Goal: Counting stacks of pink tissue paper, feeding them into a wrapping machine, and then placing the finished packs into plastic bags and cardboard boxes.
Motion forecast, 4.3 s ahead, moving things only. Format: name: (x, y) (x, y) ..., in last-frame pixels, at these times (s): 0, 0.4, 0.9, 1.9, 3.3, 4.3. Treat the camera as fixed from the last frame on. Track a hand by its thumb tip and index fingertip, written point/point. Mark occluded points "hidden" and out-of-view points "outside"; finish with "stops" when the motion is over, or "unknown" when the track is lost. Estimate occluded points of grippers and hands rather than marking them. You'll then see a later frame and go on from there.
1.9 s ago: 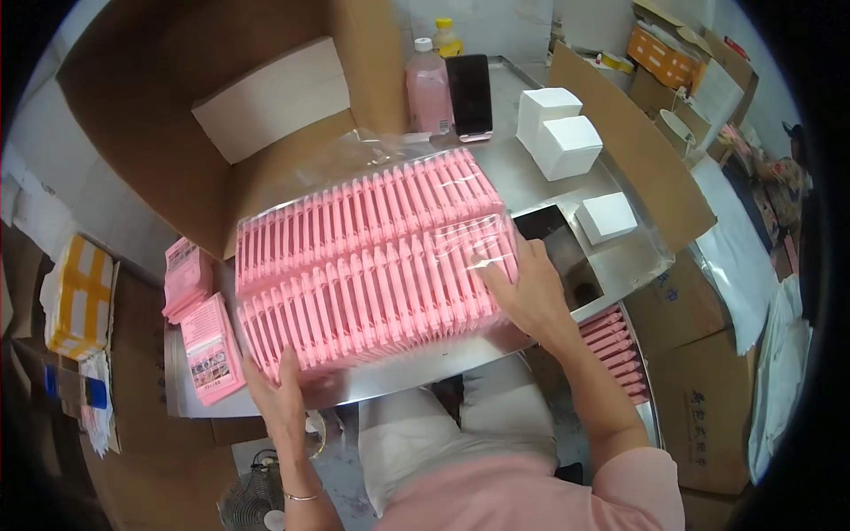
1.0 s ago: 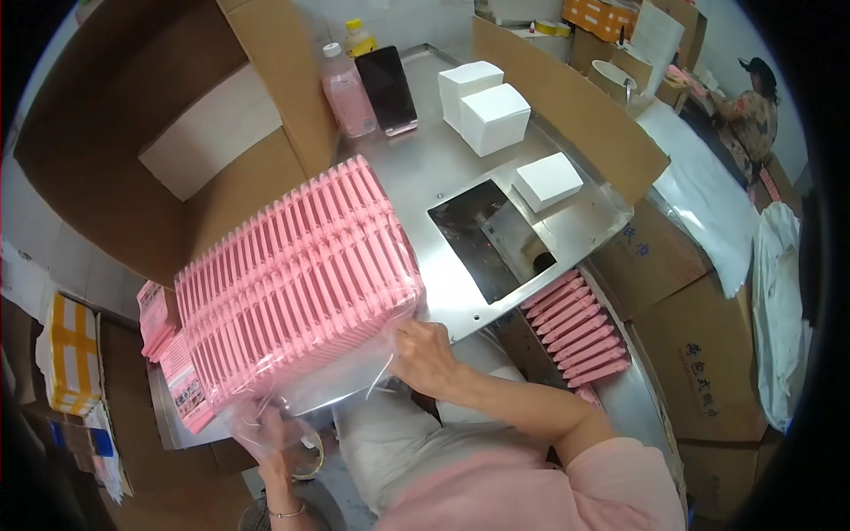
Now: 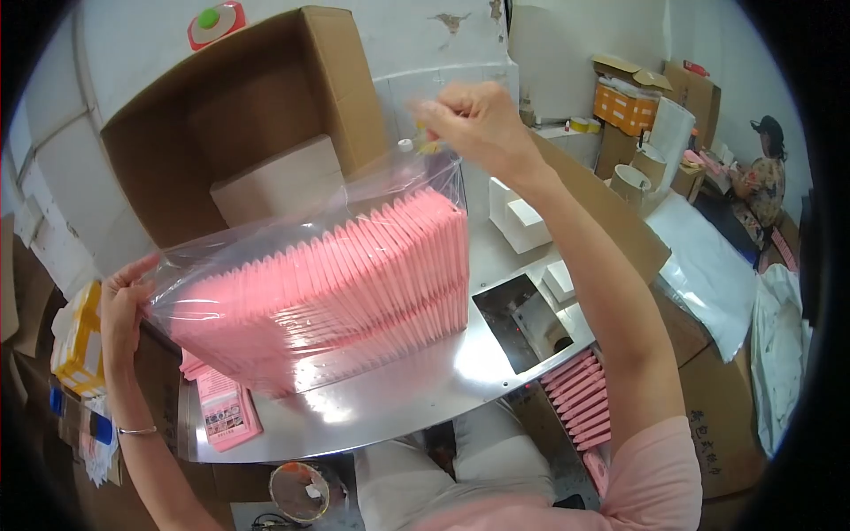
clear plastic bag of pink tissue packs: (323, 285) (325, 282) (322, 286) (324, 295) (308, 298) hidden
left hand: (149, 285)/(153, 260) (152, 278)/(153, 254) (154, 282)/(155, 257) (164, 293)/(167, 264) (163, 333)/(152, 295) outside
right hand: (423, 104)/(446, 133) (386, 150)/(400, 157) (447, 206)/(471, 178) (376, 508)/(351, 483) (306, 248)/(305, 242) unknown

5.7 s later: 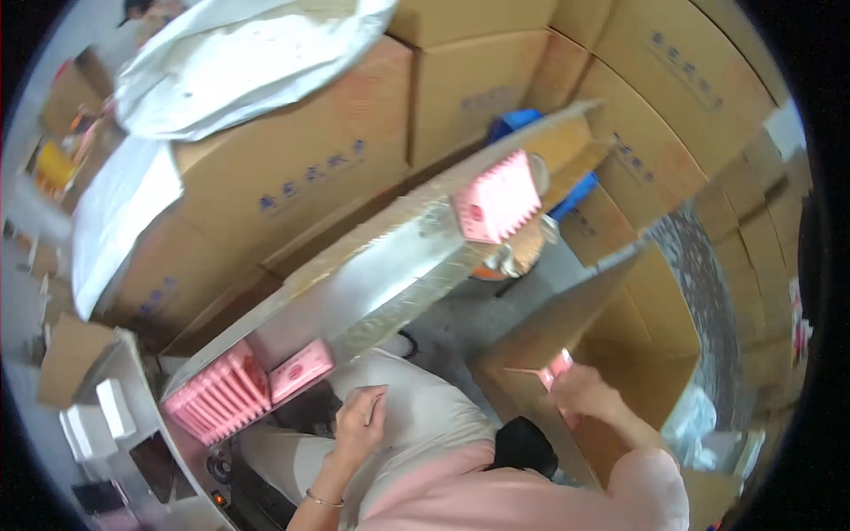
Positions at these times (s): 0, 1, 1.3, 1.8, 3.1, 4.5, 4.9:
short row of pink tissue packs: (498, 198) (351, 306) (290, 351) (248, 445) stops
pink printed tissue wrapper: outside outside outside outside outside (164, 502) (157, 481)
left hand: (380, 401)/(380, 390) (321, 336)/(310, 320) outside outside outside (187, 471)/(176, 474) outside
right hand: (547, 386)/(556, 382) (387, 233)/(390, 247) (313, 320)/(332, 316) (242, 483)/(237, 485) (123, 420)/(113, 416) (123, 416)/(123, 408) (114, 401)/(117, 395)

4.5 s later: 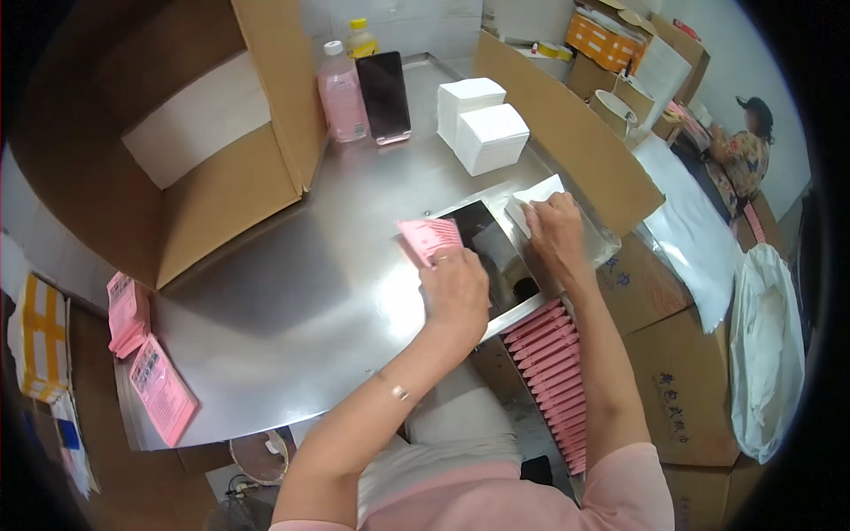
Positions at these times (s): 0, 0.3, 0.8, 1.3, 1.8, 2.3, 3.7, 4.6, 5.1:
pink printed tissue wrapper: (432, 242) (499, 277) (499, 277) hidden hidden hidden hidden hidden hidden
pink printed tissue wrapper: (162, 389) (162, 389) (208, 336) (332, 316) (374, 317) (388, 314) (386, 311) (409, 295) (494, 264)
folded white tissue bundle: hidden hidden hidden hidden hidden (520, 207) (381, 311) hidden hidden
left hand: (470, 288)/(464, 270) (297, 349)/(295, 319) (208, 358)/(188, 341) (337, 344)/(326, 342) (389, 339)/(376, 337) (400, 337)/(388, 335) (419, 333)/(386, 296) (421, 352)/(415, 289) (209, 368)/(201, 359)
right hand: (525, 210)/(529, 209) (545, 207)/(545, 208) (527, 215)/(532, 209) (536, 210)/(536, 209) (532, 217)/(532, 207) (537, 214)/(536, 202) (524, 220)/(533, 205) (415, 317)/(409, 301) (506, 232)/(514, 224)

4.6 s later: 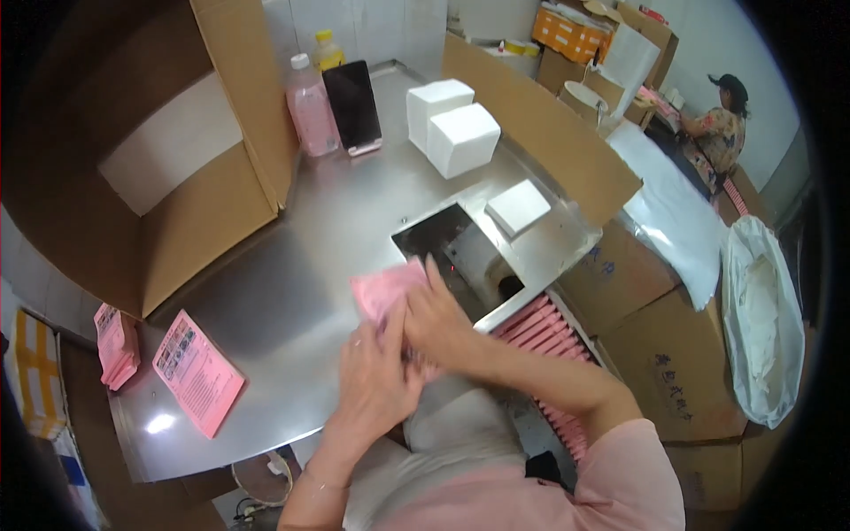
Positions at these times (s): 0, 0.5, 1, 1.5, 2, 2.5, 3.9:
pink printed tissue wrapper: (394, 305) (476, 267) (476, 267) hidden hidden hidden hidden
pink printed tissue wrapper: (198, 372) (196, 368) (391, 321) (368, 321) (385, 323) (391, 321) (460, 249)
small stack of white tissues: (518, 208) (518, 208) (518, 208) (518, 208) (523, 162) (458, 117) hidden
folded white tissue bundle: hidden hidden (517, 201) (369, 301) hidden hidden hidden
left hand: (412, 361)/(399, 299) (202, 394)/(194, 385) (401, 351)/(397, 340) (398, 356)/(359, 309) (396, 350)/(369, 329) (408, 339)/(384, 327) (208, 415)/(201, 402)
right hand: (402, 327)/(395, 311) (486, 233)/(493, 225) (526, 216)/(523, 192) (404, 368)/(382, 341) (521, 182)/(523, 168) (453, 143)/(461, 141) (450, 93)/(455, 98)

